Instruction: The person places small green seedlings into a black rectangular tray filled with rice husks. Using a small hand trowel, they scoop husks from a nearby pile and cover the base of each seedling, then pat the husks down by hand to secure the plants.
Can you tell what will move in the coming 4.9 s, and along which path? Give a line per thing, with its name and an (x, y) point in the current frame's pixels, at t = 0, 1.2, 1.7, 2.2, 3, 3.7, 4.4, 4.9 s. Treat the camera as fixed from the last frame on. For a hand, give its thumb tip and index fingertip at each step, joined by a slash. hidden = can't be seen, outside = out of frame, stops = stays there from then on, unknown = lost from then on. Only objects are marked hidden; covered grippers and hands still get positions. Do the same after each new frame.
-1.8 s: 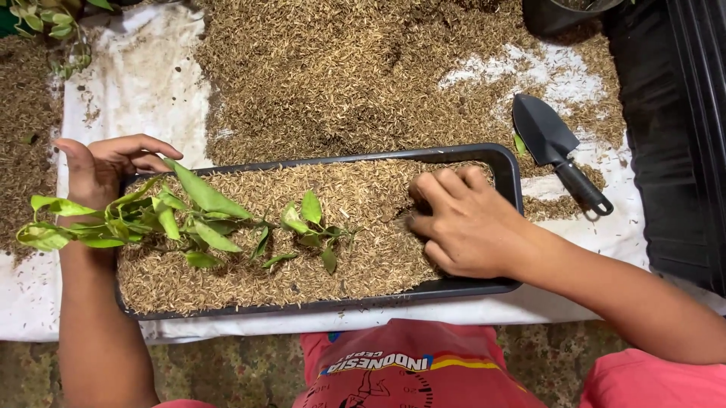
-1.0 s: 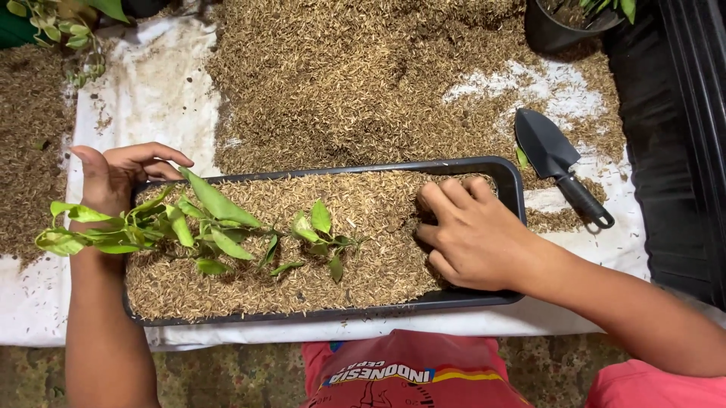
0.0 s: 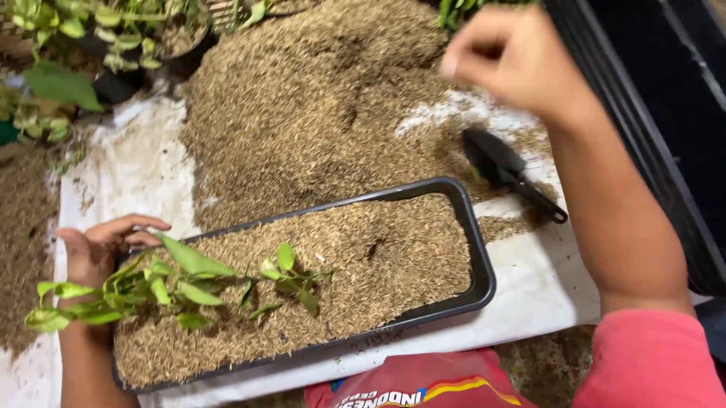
black hand trowel: (508, 173) (508, 173) (508, 173) (508, 173) (508, 173) (507, 172) (493, 175) (395, 160)
small green seedling: hidden hidden (390, 207) (380, 239) (366, 239) (364, 246) (359, 248) (359, 251)
left hand: (62, 227)/(165, 230) (50, 217)/(47, 166) (288, 234)/(307, 181) (348, 240)/(358, 235) (349, 227)/(333, 238) (349, 230)/(333, 238) (336, 244)/(342, 238) (336, 237)/(342, 239)
right hand: (440, 64)/(449, 68) outside/(486, 3) (382, 253)/(391, 250) (386, 263)/(384, 265) (384, 255)/(386, 257) (490, 193)/(509, 160) (518, 184)/(506, 167) (410, 159)/(407, 155)

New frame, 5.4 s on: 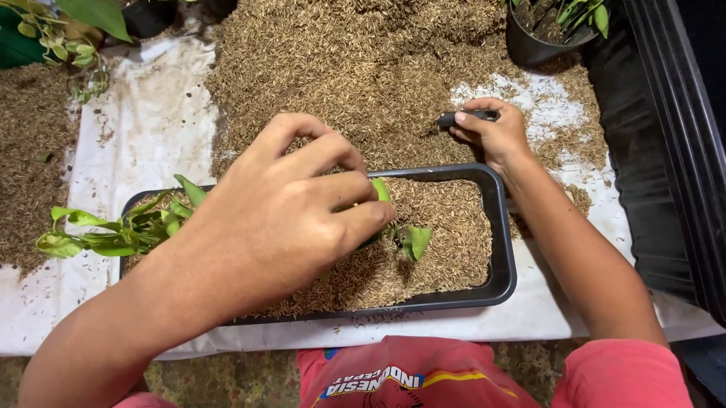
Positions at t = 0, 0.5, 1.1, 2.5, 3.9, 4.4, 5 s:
black hand trowel: (440, 121) (474, 114) (537, 170) (582, 117) (557, 159) (501, 248) (519, 202)
left hand: (374, 212)/(381, 207) (371, 203)/(371, 202) (393, 196)/(376, 199) (383, 191)/(369, 203) (373, 187)/(365, 205) (367, 172)/(357, 205) (373, 174)/(362, 208)
right hand: (458, 122)/(464, 113) (509, 118)/(517, 113) (588, 160)/(593, 148) (639, 109)/(676, 101) (627, 139)/(635, 138) (569, 243)/(577, 224) (591, 198)/(609, 180)

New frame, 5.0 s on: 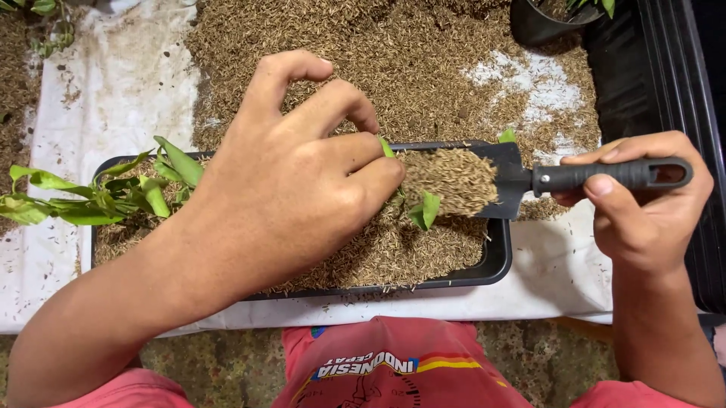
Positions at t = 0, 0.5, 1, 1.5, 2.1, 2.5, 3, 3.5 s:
black hand trowel: (522, 179) (585, 134) (564, 152) (447, 235) (464, 264) (524, 188) (469, 144) (449, 123)
small green seedling: (405, 192) (404, 194) (408, 192) (419, 187) (417, 190) (414, 192) (422, 197) (426, 197)
left hand: (377, 139)/(364, 176) (374, 142)/(365, 177) (336, 180)/(407, 171) (324, 174)/(423, 161) (332, 176)/(410, 162) (355, 183)/(412, 170) (361, 199)/(425, 170) (358, 189)/(430, 172)
right hand: (591, 177)/(611, 160) (712, 153)/(666, 141) (578, 192)/(539, 174) (458, 240)/(449, 231) (461, 266)/(451, 251) (519, 188)/(516, 171) (459, 154)/(447, 136) (452, 131)/(444, 116)

